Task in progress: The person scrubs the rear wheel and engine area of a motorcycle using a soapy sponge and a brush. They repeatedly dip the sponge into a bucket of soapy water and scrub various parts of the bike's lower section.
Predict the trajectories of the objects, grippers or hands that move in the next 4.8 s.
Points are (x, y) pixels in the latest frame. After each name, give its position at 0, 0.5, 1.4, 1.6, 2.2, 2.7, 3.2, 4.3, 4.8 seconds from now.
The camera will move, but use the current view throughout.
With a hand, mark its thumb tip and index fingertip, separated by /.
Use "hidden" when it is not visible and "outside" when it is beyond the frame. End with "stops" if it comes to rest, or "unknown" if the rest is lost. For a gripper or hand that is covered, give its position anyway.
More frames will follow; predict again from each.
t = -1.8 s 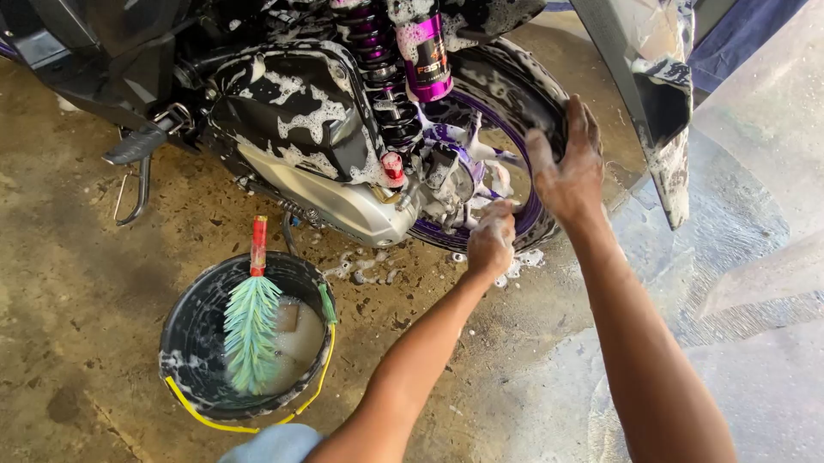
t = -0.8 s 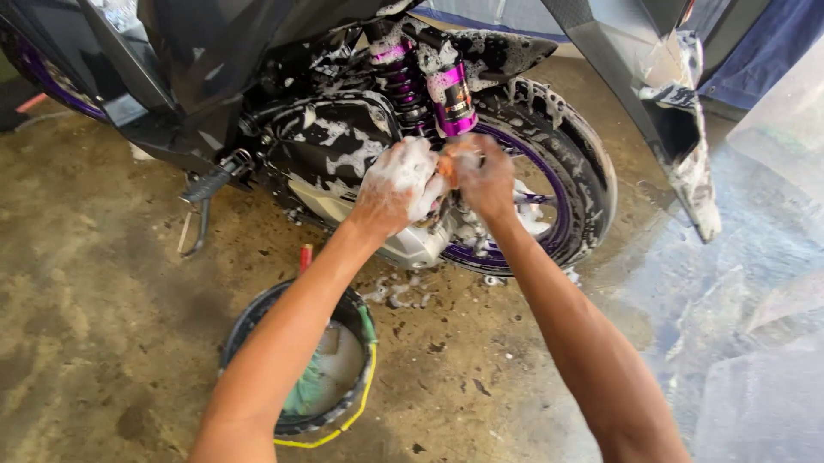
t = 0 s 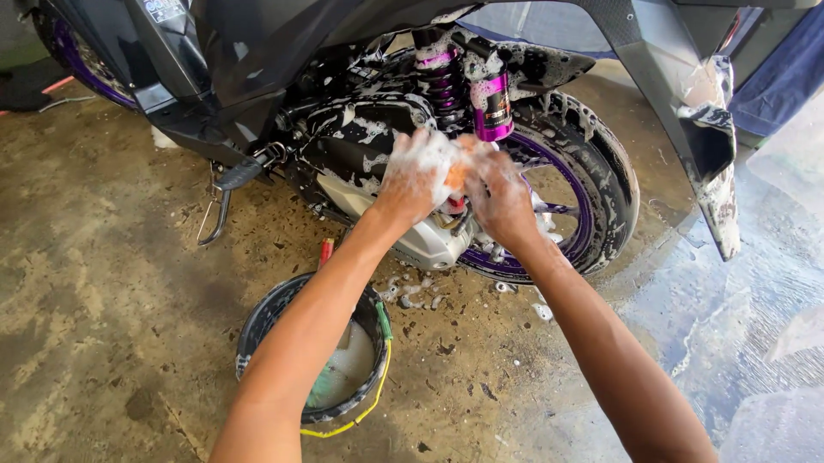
green bristle brush with red handle: (322, 379) (322, 379) (322, 379) (292, 333) (280, 293) (391, 139) (423, 139) (457, 130) (522, 192)
soapy orange sponge cloth: (453, 167) (438, 170) (316, 275) (307, 291) (308, 273) (246, 129) (417, 146) (414, 116) (415, 110)
left hand: (454, 169)/(449, 166) (438, 174)/(442, 145) (317, 291)/(307, 276) (305, 304)/(302, 296) (312, 289)/(320, 255) (279, 146)/(216, 130) (438, 155)/(414, 116) (438, 148)/(416, 106) (427, 155)/(426, 124)
right hand: (461, 177)/(463, 165) (445, 177)/(453, 173) (334, 270)/(338, 265) (327, 283)/(319, 273) (365, 259)/(376, 270) (487, 199)/(506, 180) (469, 194)/(489, 182) (470, 192)/(480, 173) (564, 240)/(554, 244)

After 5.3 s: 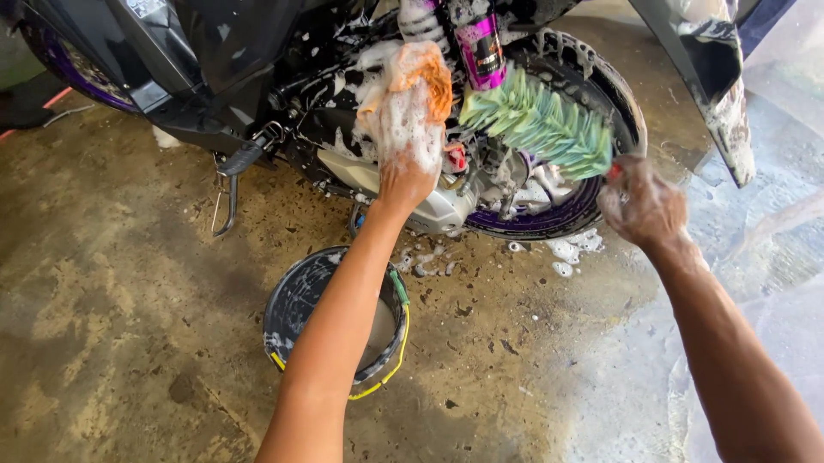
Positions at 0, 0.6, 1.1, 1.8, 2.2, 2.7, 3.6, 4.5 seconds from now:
green bristle brush with red handle: (547, 129) (555, 124) (481, 106) (488, 109) (516, 118) (484, 125) (484, 105) (478, 92)
soapy orange sponge cloth: (412, 85) (413, 87) (413, 85) (430, 110) (423, 109) (420, 107) (423, 112) (392, 85)
left hand: (430, 131)/(420, 86) (433, 124)/(407, 79) (431, 132)/(420, 90) (430, 145)/(436, 107) (437, 141)/(412, 97) (429, 142)/(446, 112) (435, 142)/(448, 119) (411, 121)/(378, 83)
right hand: (609, 181)/(622, 160) (615, 186)/(618, 167) (502, 134)/(501, 113) (519, 123)/(516, 125) (572, 130)/(550, 130) (510, 153)/(519, 173) (479, 151)/(481, 140) (561, 108)/(541, 111)

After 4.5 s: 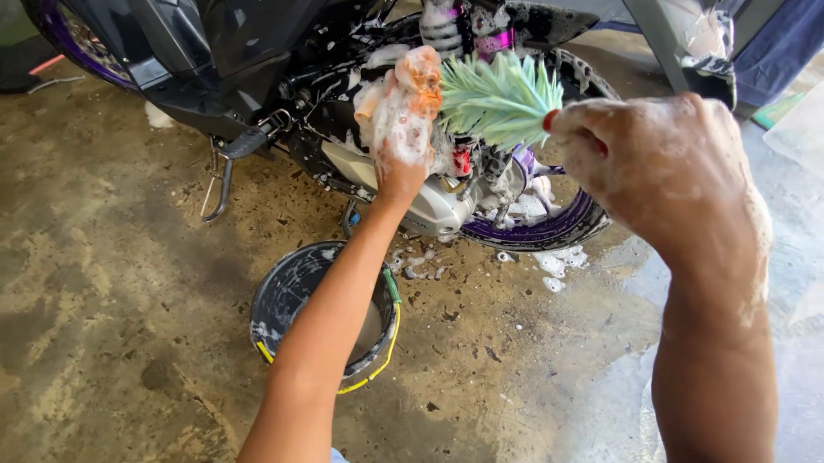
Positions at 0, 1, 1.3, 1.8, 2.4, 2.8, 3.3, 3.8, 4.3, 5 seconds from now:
green bristle brush with red handle: (505, 100) (384, 41) (454, 64) (446, 60) (450, 115) (451, 57) (431, 53) (427, 40) (455, 93) (465, 76)
soapy orange sponge cloth: (409, 90) (388, 93) (402, 87) (402, 82) (412, 90) (407, 92) (400, 84) (397, 99) (405, 93) (409, 87)
left hand: (424, 126)/(398, 87) (420, 143)/(400, 118) (434, 133)/(424, 104) (432, 125)/(418, 97) (466, 136)/(433, 99) (434, 126)/(421, 97) (410, 117)/(404, 83) (435, 120)/(420, 116) (432, 138)/(401, 98) (430, 131)/(427, 104)
right hand: (576, 122)/(556, 123) (421, 54)/(437, 71) (511, 89)/(520, 90) (505, 110)/(515, 105) (482, 249)/(480, 202) (451, 114)/(461, 84) (384, 133)/(407, 101) (411, 76)/(409, 46) (445, 200)/(461, 142) (448, 177)/(465, 120)

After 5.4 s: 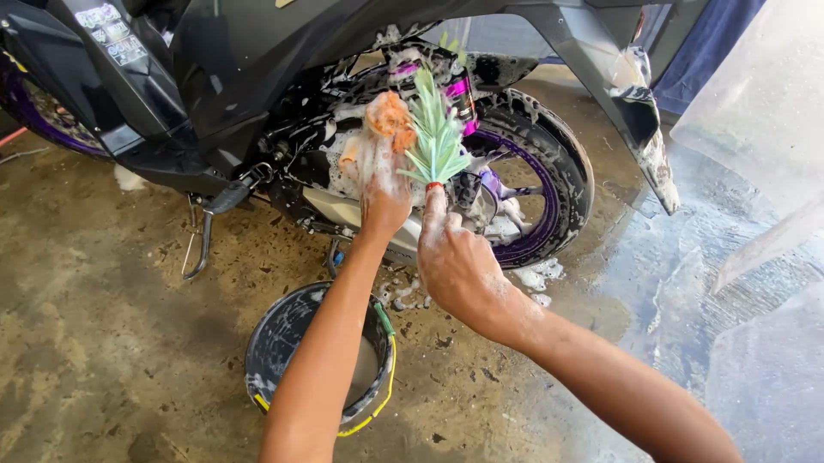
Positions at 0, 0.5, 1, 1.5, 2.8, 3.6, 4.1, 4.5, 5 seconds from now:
green bristle brush with red handle: (435, 135) (443, 129) (455, 194) (432, 133) (479, 207) (468, 145) (490, 140) (468, 152) (553, 149)
soapy orange sponge cloth: (384, 126) (398, 136) (388, 127) (388, 130) (404, 141) (420, 146) (399, 115) (423, 149) (391, 82)
left hand: (411, 162)/(396, 136) (416, 167)/(412, 137) (413, 161)/(407, 133) (421, 153)/(401, 122) (418, 173)/(414, 152) (427, 166)/(436, 155) (412, 139)/(402, 102) (410, 155)/(451, 127) (403, 107)/(382, 87)
right hand: (429, 255)/(430, 218) (430, 237)/(437, 180) (495, 281)/(490, 256) (472, 212)/(477, 175) (519, 281)/(514, 267) (494, 170)/(489, 159) (558, 154)/(531, 147) (509, 158)/(489, 148) (655, 215)/(643, 175)

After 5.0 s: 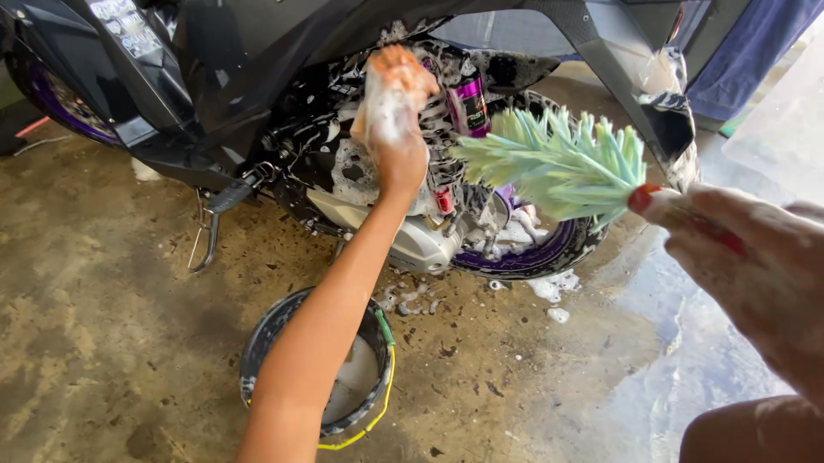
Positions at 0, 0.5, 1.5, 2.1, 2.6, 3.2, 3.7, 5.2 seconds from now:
green bristle brush with red handle: (566, 165) (511, 76) (502, 167) (401, 114) (431, 128) (451, 166) (449, 164) (413, 254)
soapy orange sponge cloth: (397, 85) (437, 100) (389, 112) (362, 146) (359, 141) (400, 145) (423, 202) (359, 160)
left hand: (408, 112)/(388, 90) (462, 124)/(468, 108) (412, 129)/(412, 130) (400, 158)/(386, 131) (412, 144)/(392, 130) (430, 182)/(411, 158) (429, 235)/(430, 218) (391, 196)/(398, 170)
right hand: (681, 245)/(668, 198) (540, 155)/(538, 146) (541, 345)/(550, 270) (481, 182)/(479, 166) (502, 166)/(515, 176) (495, 268)/(492, 244) (469, 273)/(476, 264) (476, 313)/(475, 288)

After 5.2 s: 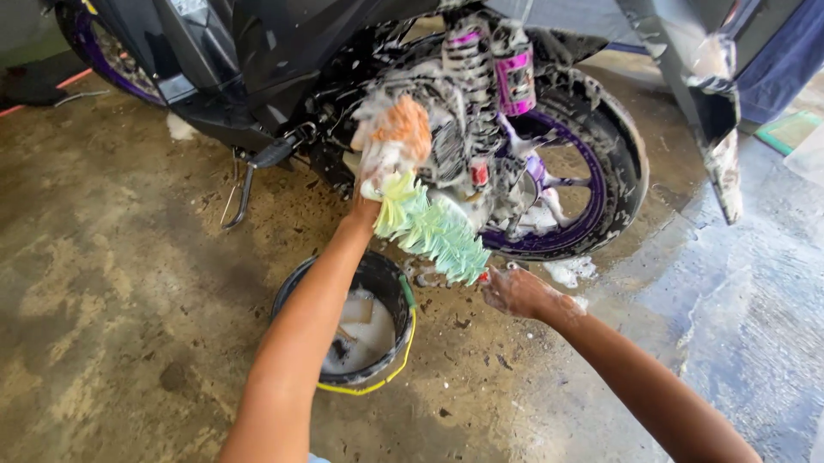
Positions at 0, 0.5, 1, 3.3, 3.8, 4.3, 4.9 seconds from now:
green bristle brush with red handle: (435, 231) (395, 305) (359, 334) stops
soapy orange sponge cloth: (397, 131) (306, 250) (330, 309) (352, 102) (372, 111) (369, 89) (416, 110)
left hand: (424, 169)/(433, 145) (325, 241)/(316, 242) (322, 296)/(319, 294) (345, 143)/(346, 122) (390, 127)/(382, 112) (356, 68)/(370, 58) (437, 132)/(429, 127)
right hand: (489, 296)/(490, 272) (455, 276)/(456, 274) (327, 292)/(337, 286) (360, 153)/(355, 138) (402, 169)/(397, 123) (456, 122)/(447, 106) (449, 152)/(446, 136)

